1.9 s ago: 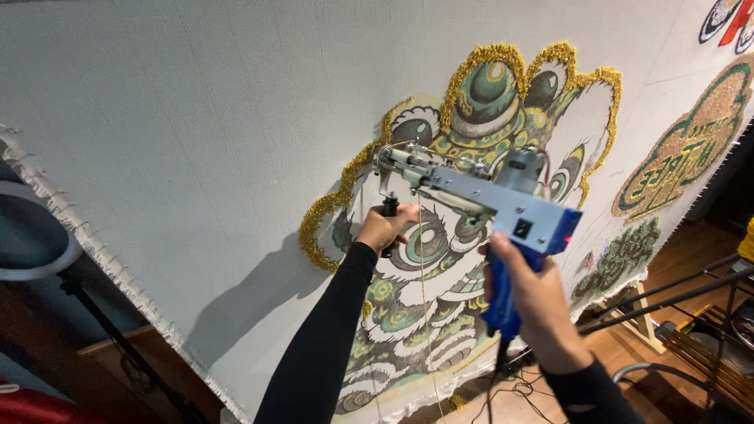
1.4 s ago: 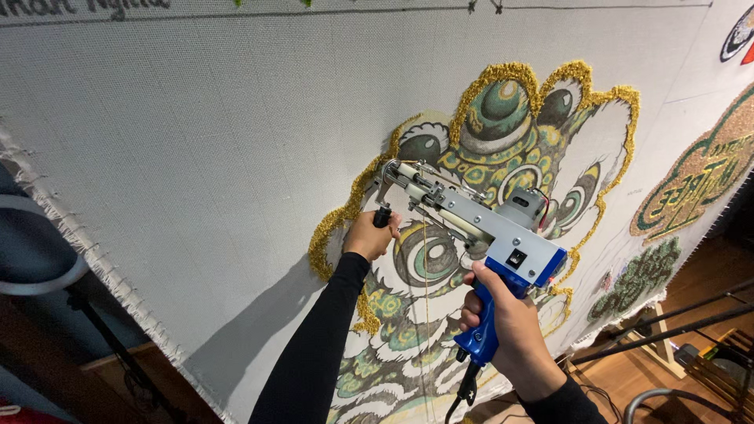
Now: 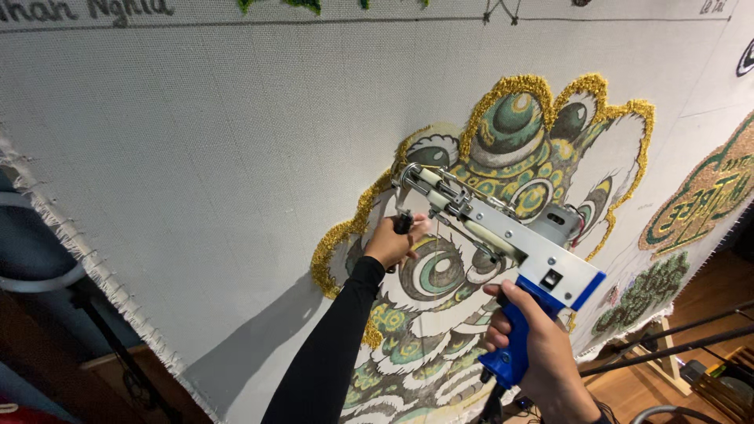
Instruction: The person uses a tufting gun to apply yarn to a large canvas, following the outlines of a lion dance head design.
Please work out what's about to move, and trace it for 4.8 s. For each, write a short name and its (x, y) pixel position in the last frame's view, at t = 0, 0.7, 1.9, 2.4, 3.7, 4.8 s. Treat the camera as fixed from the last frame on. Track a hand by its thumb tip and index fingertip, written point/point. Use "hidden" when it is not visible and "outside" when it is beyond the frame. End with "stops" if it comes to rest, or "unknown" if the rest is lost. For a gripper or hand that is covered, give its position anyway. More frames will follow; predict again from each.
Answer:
blue and silver tufting gun: (510, 244) (570, 270) (563, 275) (556, 260) (521, 233) (491, 219)
left hand: (429, 225)/(424, 222) (469, 251)/(470, 257) (474, 253)/(464, 258) (462, 243)/(461, 245) (447, 221)/(442, 230) (430, 199)/(428, 197)
right hand: (509, 287)/(485, 291) (589, 343)/(558, 327) (580, 347)/(551, 331) (575, 332)/(554, 321) (536, 299)/(521, 289) (505, 273)/(502, 270)

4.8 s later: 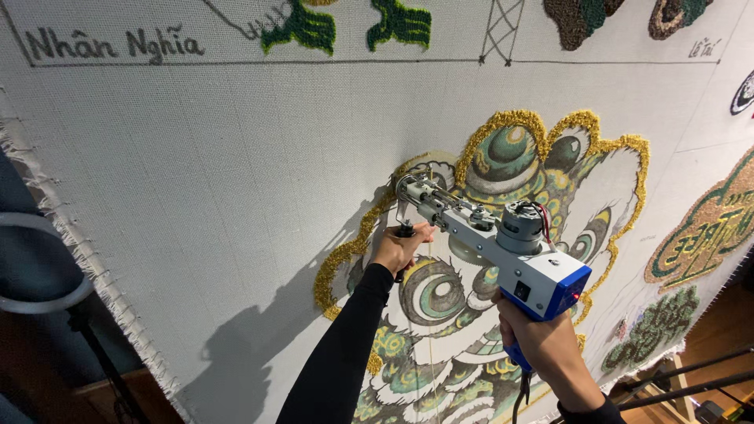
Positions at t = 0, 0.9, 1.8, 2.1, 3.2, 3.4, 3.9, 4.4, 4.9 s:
blue and silver tufting gun: (488, 249) (495, 240) (514, 227) (517, 223) (531, 224) (532, 224) (532, 225) (534, 228) (580, 254)
left hand: (430, 228)/(429, 226) (430, 224)/(426, 226) (437, 212)/(431, 217) (439, 210)/(431, 215) (443, 205)/(426, 218) (444, 206)/(426, 221) (445, 206)/(425, 221) (447, 207)/(427, 219) (480, 239)/(476, 218)
right hand: (500, 301)/(497, 299) (501, 297)/(492, 293) (512, 288)/(498, 287) (517, 281)/(502, 281) (532, 274)/(520, 274) (535, 274)/(517, 270) (537, 273)/(523, 272) (539, 275)/(526, 274) (604, 323)/(562, 304)

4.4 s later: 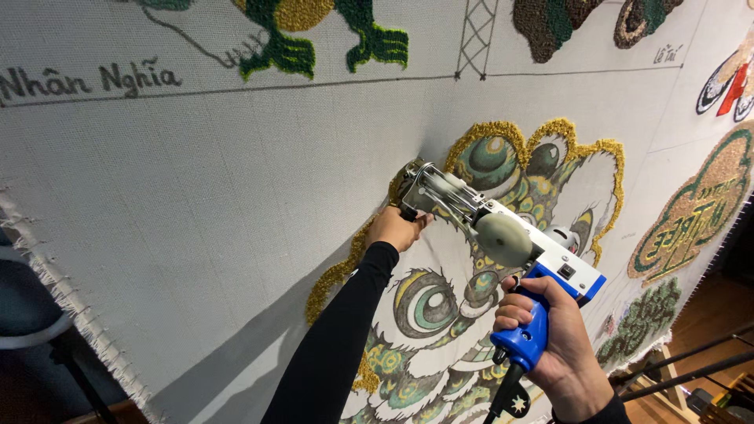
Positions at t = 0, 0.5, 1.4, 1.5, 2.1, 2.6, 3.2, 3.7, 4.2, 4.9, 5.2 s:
blue and silver tufting gun: (518, 234) (563, 257) (605, 296) (592, 299) (556, 279) (546, 268) (493, 256) (481, 247) (496, 244) (577, 272) (550, 272)
left hand: (433, 217)/(414, 229) (467, 247)/(462, 227) (499, 288)/(505, 278) (482, 294)/(494, 281) (465, 268)/(466, 275) (456, 264)/(459, 268) (426, 240)/(423, 244) (417, 228)/(412, 234) (429, 227)/(422, 223) (485, 252)/(483, 253) (467, 256)/(466, 257)
right hand: (525, 280)/(512, 280) (590, 325)/(550, 308) (633, 370)/(598, 355) (623, 369)/(590, 357) (582, 345)/(554, 332) (570, 332)/(542, 319) (509, 323)/(502, 310) (490, 310)/(486, 305) (506, 307)/(496, 304) (597, 343)/(563, 322) (575, 340)/(548, 323)

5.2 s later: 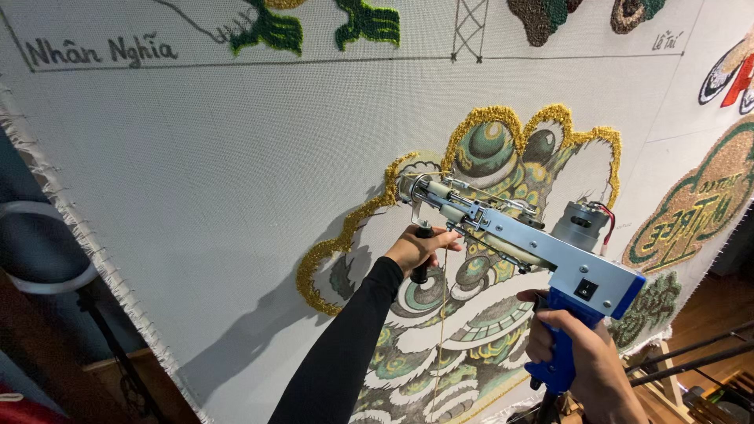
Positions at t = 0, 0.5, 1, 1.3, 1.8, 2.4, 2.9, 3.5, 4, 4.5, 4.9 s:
blue and silver tufting gun: (530, 251) (519, 245) (474, 230) (474, 226) (488, 221) (564, 250) (575, 259) (541, 258) (527, 247) (476, 226) (479, 221)
left hand: (454, 234)/(454, 236) (448, 231)/(447, 237) (416, 219)/(416, 221) (417, 211)/(417, 216) (426, 204)/(425, 204) (477, 229)/(475, 230) (479, 232)/(481, 232) (456, 247)/(457, 254) (450, 241)/(448, 247) (413, 211)/(409, 216) (414, 205)/(413, 211)
right hand: (546, 314)/(523, 298) (530, 304)/(513, 293) (474, 286)/(467, 282) (473, 282)/(470, 280) (487, 277)/(479, 270) (573, 317)/(547, 303) (584, 331)/(556, 314) (553, 324)/(529, 308) (538, 309)/(517, 294) (472, 284)/(465, 281) (475, 278)/(470, 277)

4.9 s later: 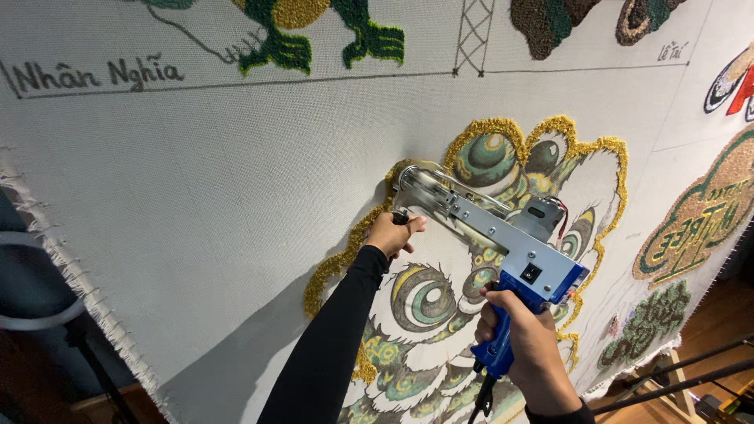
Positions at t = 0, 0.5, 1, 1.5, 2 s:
blue and silver tufting gun: (490, 234) (517, 234) (578, 264) (555, 263) (532, 252)
left hand: (423, 219)/(420, 225) (444, 221)/(442, 210) (490, 244)/(492, 246) (472, 247)/(474, 251) (462, 241)/(461, 249)
right hand: (491, 295)/(485, 293) (523, 300)/(510, 296) (591, 333)/(559, 320) (569, 333)/(543, 316) (547, 319)/(530, 308)

